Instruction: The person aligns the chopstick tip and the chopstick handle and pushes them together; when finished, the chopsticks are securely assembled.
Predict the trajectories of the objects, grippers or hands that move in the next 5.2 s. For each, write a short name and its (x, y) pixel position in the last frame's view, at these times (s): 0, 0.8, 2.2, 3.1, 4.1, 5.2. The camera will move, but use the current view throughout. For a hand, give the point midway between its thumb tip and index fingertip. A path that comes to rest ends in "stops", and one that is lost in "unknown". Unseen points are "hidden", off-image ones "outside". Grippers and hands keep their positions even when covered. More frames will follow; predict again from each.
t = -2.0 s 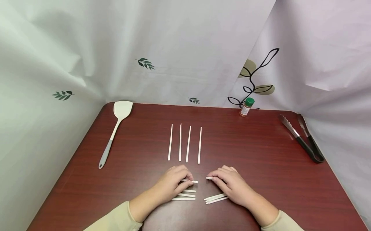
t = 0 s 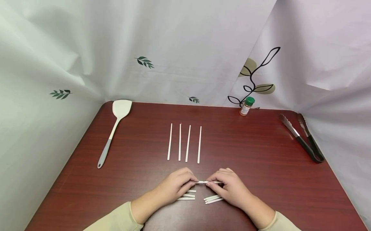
white chopstick handle: (192, 182) (193, 183) (196, 181) (212, 168) (211, 157) (211, 156)
white chopstick tip: (214, 182) (215, 183) (220, 175) (218, 145) (212, 137) (210, 137)
left hand: (194, 185) (195, 185) (195, 183) (210, 177) (210, 164) (210, 164)
right hand: (204, 186) (205, 188) (212, 177) (217, 140) (209, 132) (208, 132)

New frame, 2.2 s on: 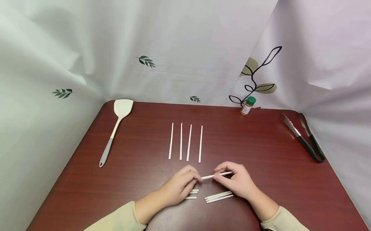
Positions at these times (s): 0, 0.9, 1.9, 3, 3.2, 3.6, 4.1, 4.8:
white chopstick handle: (197, 180) (213, 168) (212, 156) (212, 155) (212, 155) (212, 155) (210, 155) (208, 154)
white chopstick tip: (221, 174) (219, 144) (213, 137) (212, 136) (211, 136) (211, 137) (206, 136) (206, 136)
left hand: (197, 183) (212, 177) (211, 163) (211, 163) (211, 163) (211, 162) (209, 163) (207, 162)
right hand: (213, 176) (218, 140) (210, 131) (209, 132) (208, 131) (207, 132) (202, 132) (202, 131)

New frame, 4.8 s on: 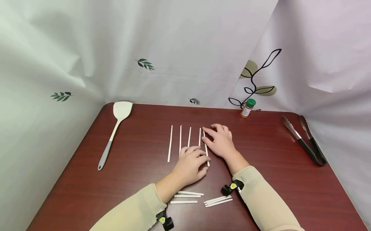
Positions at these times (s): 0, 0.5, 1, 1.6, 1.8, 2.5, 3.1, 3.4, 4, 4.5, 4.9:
white chopstick handle: (187, 196) (187, 196) (187, 196) (187, 196) (187, 196) (187, 196) (187, 196) (187, 196) (192, 200) stops
white chopstick handle: (184, 202) (184, 202) (184, 202) (184, 202) (184, 202) (184, 202) (184, 202) (191, 202) (193, 203) (192, 205) (189, 205)
white chopstick tip: (219, 203) (219, 203) (219, 203) (219, 203) (219, 203) (219, 203) (219, 203) (212, 204) stops
left hand: (206, 165) (209, 166) (210, 167) (201, 176) (197, 179) (189, 191) (189, 197) (189, 198) (189, 202) (188, 204) (188, 200)
right hand: (201, 133) (207, 134) (210, 133) (220, 146) (221, 151) (218, 179) (209, 203) (209, 206) (210, 206) (211, 209) (212, 210)

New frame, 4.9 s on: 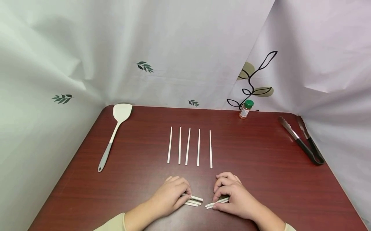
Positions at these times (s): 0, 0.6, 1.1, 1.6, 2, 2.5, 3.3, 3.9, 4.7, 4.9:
white chopstick handle: (191, 197) (191, 191) (192, 187) (197, 188) (198, 188) stops
white chopstick tip: (219, 201) (220, 194) (218, 189) (219, 189) (221, 188) (222, 188) (221, 190) stops
left hand: (188, 200) (187, 193) (189, 190) (194, 191) stops
right hand: (212, 210) (212, 201) (208, 193) (209, 194) (209, 194) (213, 194) (211, 195) (211, 196) stops

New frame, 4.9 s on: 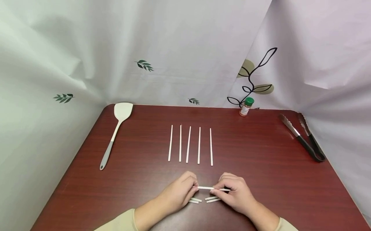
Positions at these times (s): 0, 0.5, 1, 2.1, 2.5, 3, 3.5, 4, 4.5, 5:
white chopstick handle: (199, 187) (202, 186) (209, 186) (221, 188) (225, 179) (226, 171) (225, 164) (223, 159) stops
white chopstick tip: (223, 189) (226, 184) (229, 169) (228, 162) (229, 154) (228, 147) (224, 143) (222, 140) stops
left hand: (195, 190) (196, 190) (203, 198) (221, 201) (224, 192) (226, 181) (225, 173) (224, 168) stops
right hand: (210, 195) (217, 189) (227, 167) (228, 158) (228, 149) (226, 142) (222, 137) (219, 135) stops

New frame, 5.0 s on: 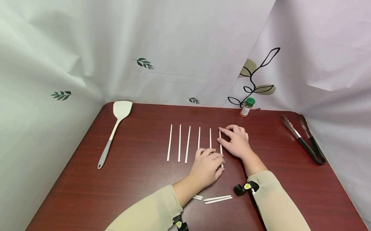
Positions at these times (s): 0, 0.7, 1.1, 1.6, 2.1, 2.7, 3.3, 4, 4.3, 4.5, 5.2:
white chopstick handle: (198, 196) (198, 196) (198, 196) (198, 196) (198, 196) (198, 196) (193, 196) (190, 194) (190, 193) (191, 193) (190, 187)
white chopstick handle: (197, 198) (197, 198) (197, 198) (197, 198) (197, 198) (197, 198) (193, 198) (192, 196) (191, 196) (192, 196) (189, 194)
left hand: (222, 168) (224, 167) (225, 170) (220, 174) (202, 182) (193, 188) (192, 198) (189, 197) (188, 196) (188, 196) (188, 190)
right hand: (218, 134) (222, 133) (225, 135) (228, 142) (229, 152) (222, 179) (214, 201) (215, 205) (216, 205) (216, 205) (216, 194)

